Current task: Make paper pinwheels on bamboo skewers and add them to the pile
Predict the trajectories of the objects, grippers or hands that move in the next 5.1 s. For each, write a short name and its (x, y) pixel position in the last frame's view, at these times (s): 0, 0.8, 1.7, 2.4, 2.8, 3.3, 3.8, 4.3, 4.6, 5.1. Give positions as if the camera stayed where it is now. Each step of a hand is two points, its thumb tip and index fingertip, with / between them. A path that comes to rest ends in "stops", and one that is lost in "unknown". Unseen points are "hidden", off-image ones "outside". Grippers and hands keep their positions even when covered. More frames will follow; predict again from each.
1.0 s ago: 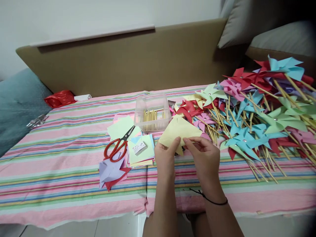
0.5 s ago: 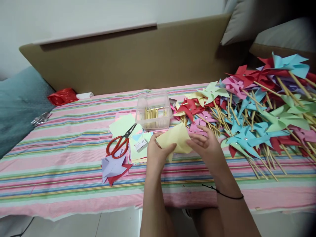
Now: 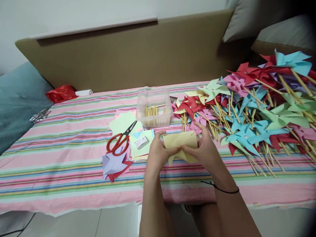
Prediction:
yellow paper pinwheel: (180, 145) (184, 130) (171, 128) (176, 127) (177, 127) (178, 127) (179, 128) (178, 136) (181, 140) (191, 129)
left hand: (183, 147)/(168, 132) (184, 132)/(166, 127) (171, 129)/(156, 127) (178, 130)/(161, 128) (179, 131)/(163, 127) (179, 131)/(163, 127) (180, 131)/(164, 127) (178, 136)/(161, 130) (181, 142)/(166, 131) (177, 127)/(165, 125)
right hand: (181, 145)/(194, 123) (188, 130)/(205, 122) (178, 142)/(176, 140) (183, 131)/(183, 131) (182, 131)/(182, 131) (182, 131)/(202, 121) (181, 132)/(198, 121) (185, 133)/(193, 119) (182, 143)/(189, 122) (188, 131)/(198, 117)

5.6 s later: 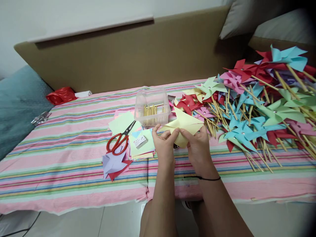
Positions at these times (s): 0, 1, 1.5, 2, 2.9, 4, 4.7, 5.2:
yellow paper pinwheel: (183, 126) (173, 126) (174, 127) (176, 126) (176, 126) (180, 140) (180, 140) (178, 138)
left hand: (179, 127)/(160, 124) (170, 128)/(154, 128) (173, 129)/(156, 128) (174, 129)/(156, 128) (173, 129)/(156, 128) (180, 139)/(162, 130) (180, 140)/(162, 127) (175, 137)/(159, 129)
right hand: (181, 128)/(192, 119) (177, 133)/(176, 133) (176, 131)/(179, 131) (177, 131)/(181, 134) (178, 131)/(181, 134) (181, 142)/(187, 121) (180, 142)/(187, 123) (193, 136)/(191, 132)

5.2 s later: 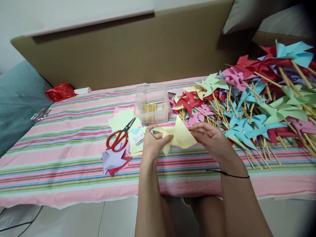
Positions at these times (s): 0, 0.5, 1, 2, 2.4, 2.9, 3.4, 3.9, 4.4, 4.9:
yellow paper pinwheel: (177, 135) (178, 137) (178, 137) (179, 136) (178, 134) (178, 135) (177, 137) (164, 134) (155, 131) (155, 131)
left hand: (174, 134)/(158, 126) (179, 138)/(161, 127) (179, 137)/(161, 127) (180, 137)/(162, 126) (176, 132)/(160, 120) (178, 136)/(162, 122) (177, 137)/(160, 124) (163, 134)/(147, 127) (154, 132)/(139, 129) (154, 132)/(138, 129)
right hand: (192, 133)/(190, 129) (186, 136)/(186, 136) (178, 138)/(180, 139) (180, 137)/(190, 114) (180, 135)/(191, 114) (179, 135)/(191, 115) (178, 136)/(188, 116) (183, 128)/(186, 123) (178, 140)/(176, 143) (178, 138)/(175, 142)

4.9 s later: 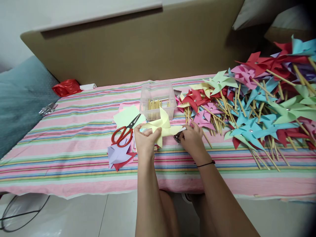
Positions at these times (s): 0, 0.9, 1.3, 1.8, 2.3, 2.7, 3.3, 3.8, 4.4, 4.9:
yellow paper pinwheel: (162, 127) (161, 125) (165, 124) (170, 124) (175, 126) (182, 126) (185, 126) stops
small metal thumbtack: hidden hidden hidden (191, 152) (200, 130) (185, 131) (187, 131) (187, 131) (187, 132) hidden
left hand: (161, 127)/(145, 124) (161, 126)/(144, 122) (165, 125)/(147, 121) (169, 124)/(151, 119) (175, 126)/(156, 122) (182, 129)/(164, 122) (187, 129)/(167, 121) (186, 130)/(167, 121) (186, 131)/(168, 123) (186, 130)/(166, 123)
right hand: (183, 135)/(180, 139) (193, 142)/(192, 145) (198, 146)/(196, 148) (193, 150)/(192, 152) (205, 125)/(207, 124) (188, 132)/(189, 132) (188, 131)/(189, 133) (188, 131)/(189, 133) (188, 132)/(188, 131) (189, 132)/(197, 125)

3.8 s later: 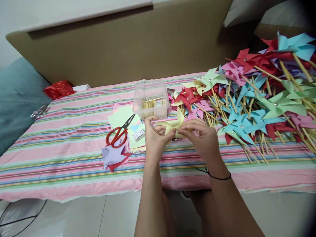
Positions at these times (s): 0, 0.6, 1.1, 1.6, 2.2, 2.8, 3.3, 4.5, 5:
yellow paper pinwheel: (175, 126) (175, 126) (176, 126) (176, 127) (178, 130) (179, 131) (179, 130) (138, 120) (127, 127)
left hand: (176, 129)/(158, 121) (177, 130)/(159, 122) (176, 130)/(157, 123) (177, 130)/(159, 123) (179, 131)/(161, 121) (179, 132)/(162, 122) (179, 130)/(163, 120) (136, 120)/(130, 121) (124, 127)/(121, 128)
right hand: (179, 130)/(180, 132) (179, 131)/(179, 130) (179, 131)/(188, 124) (178, 132)/(192, 111) (179, 132)/(193, 112) (180, 131)/(193, 113) (181, 132)/(193, 111) (161, 101)/(160, 101) (145, 107)/(148, 105)

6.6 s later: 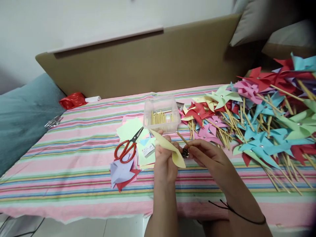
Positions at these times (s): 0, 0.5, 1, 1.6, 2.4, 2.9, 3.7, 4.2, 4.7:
yellow paper pinwheel: (167, 146) (166, 148) (167, 147) (168, 150) (173, 150) (173, 149) (170, 152) (161, 135) (169, 127)
bamboo skewer: (189, 146) (199, 145) (201, 144) (187, 152) (192, 148) (193, 150) (192, 153) (187, 149) (190, 146)
left hand: (172, 144)/(163, 133) (171, 144)/(161, 132) (171, 145)/(160, 133) (173, 148)/(159, 133) (175, 147)/(161, 133) (180, 147)/(162, 132) (173, 147)/(159, 134) (161, 135)/(148, 136) (163, 134)/(155, 134)
right hand: (190, 148)/(185, 149) (199, 142)/(193, 146) (202, 145)/(200, 141) (189, 153)/(181, 149) (194, 153)/(185, 145) (198, 152)/(186, 146) (192, 154)/(181, 149) (191, 151)/(187, 153) (194, 150)/(191, 152)

